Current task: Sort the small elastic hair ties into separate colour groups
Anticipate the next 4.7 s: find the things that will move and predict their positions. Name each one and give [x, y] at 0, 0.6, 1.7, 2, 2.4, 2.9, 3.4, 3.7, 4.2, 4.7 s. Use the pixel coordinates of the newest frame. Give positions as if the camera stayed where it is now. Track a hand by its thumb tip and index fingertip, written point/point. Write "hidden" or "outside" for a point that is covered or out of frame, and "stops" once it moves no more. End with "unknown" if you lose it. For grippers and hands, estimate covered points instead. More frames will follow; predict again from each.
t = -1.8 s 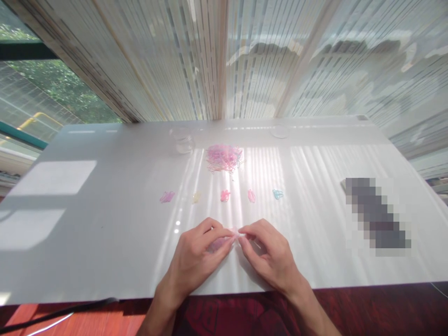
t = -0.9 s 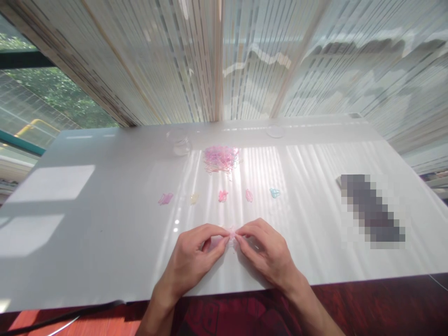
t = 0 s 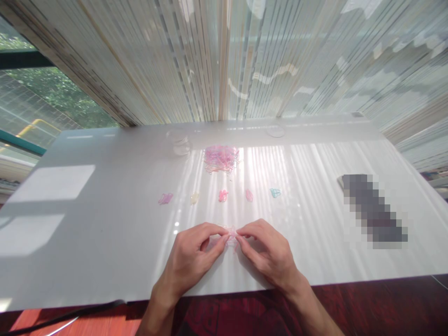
pink hair tie: [232, 233] [232, 233] [247, 200] [248, 197] [248, 196] [219, 199] [219, 197] [225, 193] hidden hidden
left hand: [225, 238]/[227, 237] [225, 238]/[229, 236] [240, 202]/[244, 204] [244, 200]/[246, 202] [240, 199]/[243, 200] [212, 204]/[214, 203] [214, 204]/[215, 196] [220, 203]/[224, 194] [214, 207]/[217, 196] [206, 246]/[211, 241]
right hand: [240, 236]/[237, 237] [242, 235]/[237, 236] [270, 221]/[265, 221] [272, 222]/[267, 222] [273, 222]/[267, 222] [271, 223]/[267, 223] [271, 222]/[266, 223] [270, 222]/[266, 223] [270, 222]/[264, 223] [256, 234]/[249, 232]

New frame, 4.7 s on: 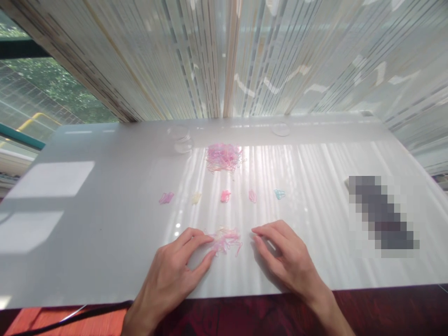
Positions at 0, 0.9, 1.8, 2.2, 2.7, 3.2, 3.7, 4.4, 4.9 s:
purple hair tie: hidden [220, 253] [225, 252] [159, 203] [162, 199] [165, 198] [166, 197] hidden hidden
left hand: [208, 249]/[213, 243] [209, 255]/[216, 255] [217, 254]/[224, 256] [152, 208]/[154, 208] [155, 205]/[157, 201] [164, 205]/[161, 198] [166, 204]/[163, 196] [165, 200]/[169, 195] [166, 199]/[170, 195]
right hand: [259, 237]/[253, 235] [233, 258]/[227, 252] [238, 254]/[232, 253] [251, 240]/[244, 240] stops

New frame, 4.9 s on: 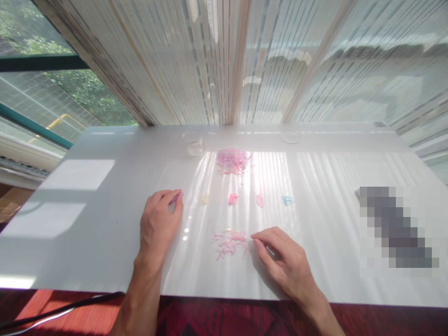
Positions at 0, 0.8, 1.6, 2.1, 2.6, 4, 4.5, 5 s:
bright pink hair tie: [181, 193] [221, 207] [235, 198] [235, 197] [235, 197] hidden hidden hidden
left hand: [178, 198]/[181, 195] [214, 209]/[218, 209] [230, 202]/[234, 204] [230, 200]/[234, 196] [231, 202]/[236, 199] [208, 229]/[214, 227] [207, 233]/[212, 236] [208, 232]/[211, 238]

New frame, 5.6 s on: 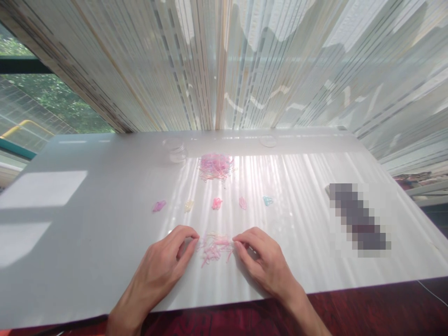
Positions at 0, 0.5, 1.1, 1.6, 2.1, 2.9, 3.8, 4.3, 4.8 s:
left hand: [193, 240]/[196, 243] [199, 246]/[203, 247] [204, 247]/[210, 249] [208, 249]/[214, 252] [217, 250]/[221, 250] [208, 245]/[214, 248] [211, 246]/[216, 246] stops
right hand: [239, 242]/[234, 247] [238, 243]/[234, 248] [237, 244]/[233, 246] [234, 251]/[231, 245] [235, 251]/[229, 250] [237, 246]/[231, 248] [234, 247]/[230, 246] [235, 247]/[231, 247] [238, 244]/[233, 245]

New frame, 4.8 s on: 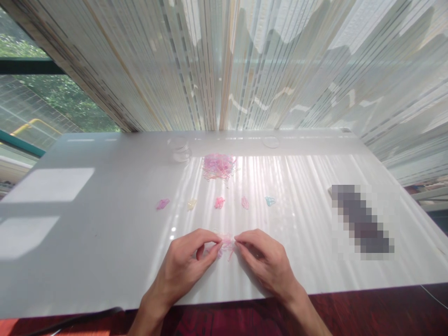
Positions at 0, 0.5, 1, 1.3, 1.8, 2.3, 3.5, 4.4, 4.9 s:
left hand: [217, 244]/[221, 244] [215, 245]/[221, 243] [221, 249]/[226, 246] [221, 248]/[226, 244] [224, 248]/[228, 242] [222, 248]/[228, 246] stops

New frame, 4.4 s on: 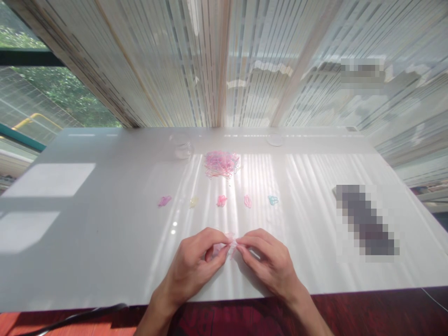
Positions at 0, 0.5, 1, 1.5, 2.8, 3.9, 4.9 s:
light pink hair tie: [234, 243] [234, 244] [232, 245] [179, 209] [248, 203] hidden hidden
left hand: [225, 245]/[231, 244] [226, 247]/[231, 245] [224, 246]/[229, 246] [175, 213]/[177, 216] [243, 201]/[242, 208] [206, 223]/[214, 218] [221, 254]/[224, 253]
right hand: [242, 245]/[236, 244] [242, 246]/[237, 245] [242, 245]/[236, 245] [244, 245]/[237, 245] [270, 225]/[264, 227] [261, 231]/[257, 230] [235, 251]/[227, 250]

